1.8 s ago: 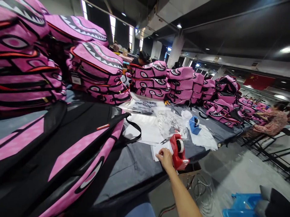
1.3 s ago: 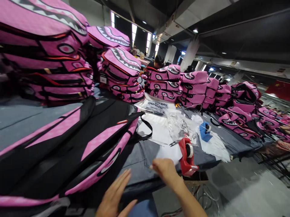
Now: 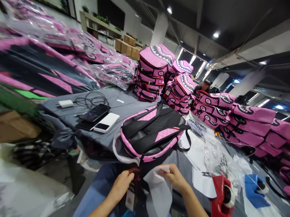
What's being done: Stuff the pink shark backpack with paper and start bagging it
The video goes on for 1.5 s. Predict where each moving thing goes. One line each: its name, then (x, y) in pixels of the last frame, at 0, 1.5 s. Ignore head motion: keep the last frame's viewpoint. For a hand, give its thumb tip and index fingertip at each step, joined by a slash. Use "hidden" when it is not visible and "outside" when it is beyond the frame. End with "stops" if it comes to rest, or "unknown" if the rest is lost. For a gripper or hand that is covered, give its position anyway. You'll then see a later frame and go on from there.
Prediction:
white paper sheet: (159, 190) (146, 186)
left hand: (134, 173)/(136, 176) (139, 162)/(139, 161)
right hand: (158, 173)/(153, 172) (149, 158)/(148, 162)

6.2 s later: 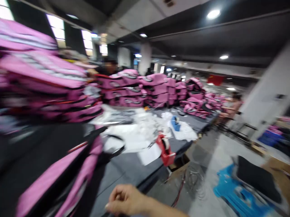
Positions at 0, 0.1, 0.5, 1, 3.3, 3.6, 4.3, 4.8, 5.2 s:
pink and black shark backpack: (48, 169) (48, 169) (48, 169) (48, 169) (31, 190) (41, 181) (21, 183) (50, 169) (60, 166)
right hand: (103, 213)/(112, 207) outside outside outside (54, 181)/(46, 181) outside outside (60, 183)/(72, 180) (94, 129)/(101, 127)

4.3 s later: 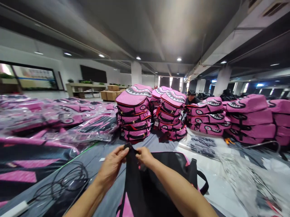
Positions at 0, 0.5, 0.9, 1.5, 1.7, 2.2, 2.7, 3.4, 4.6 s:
pink and black shark backpack: (159, 190) (166, 186) (167, 180) (155, 177) (157, 178) (159, 187) (159, 185) (157, 214) (153, 192)
left hand: (131, 150)/(129, 151) (155, 149)/(152, 153) (173, 158)/(174, 155) (185, 167)/(187, 168) (194, 172)/(191, 153) (186, 171)/(191, 172) (149, 184)/(148, 177) (147, 193)/(148, 184) (160, 178)/(157, 168)
right hand: (132, 156)/(129, 156) (166, 200)/(170, 203) (186, 155)/(190, 154) (187, 175)/(187, 173) (198, 162)/(204, 166) (186, 149)/(188, 145) (168, 161)/(170, 150) (172, 193)/(167, 182) (170, 161)/(169, 153)

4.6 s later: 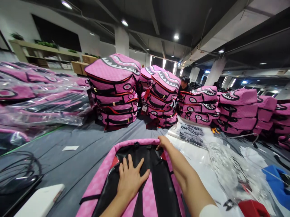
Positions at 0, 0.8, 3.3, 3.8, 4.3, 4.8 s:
pink and black shark backpack: (136, 184) (126, 208) hidden (135, 204) stops
clear printed plastic bag: (192, 134) (192, 134) (190, 136) (197, 189) outside outside
left hand: (146, 170)/(142, 158) outside unknown
right hand: (157, 151)/(157, 142) outside/(122, 211) (194, 133)/(194, 136) (163, 175)/(165, 182) (181, 178)/(177, 185) outside/(161, 214)

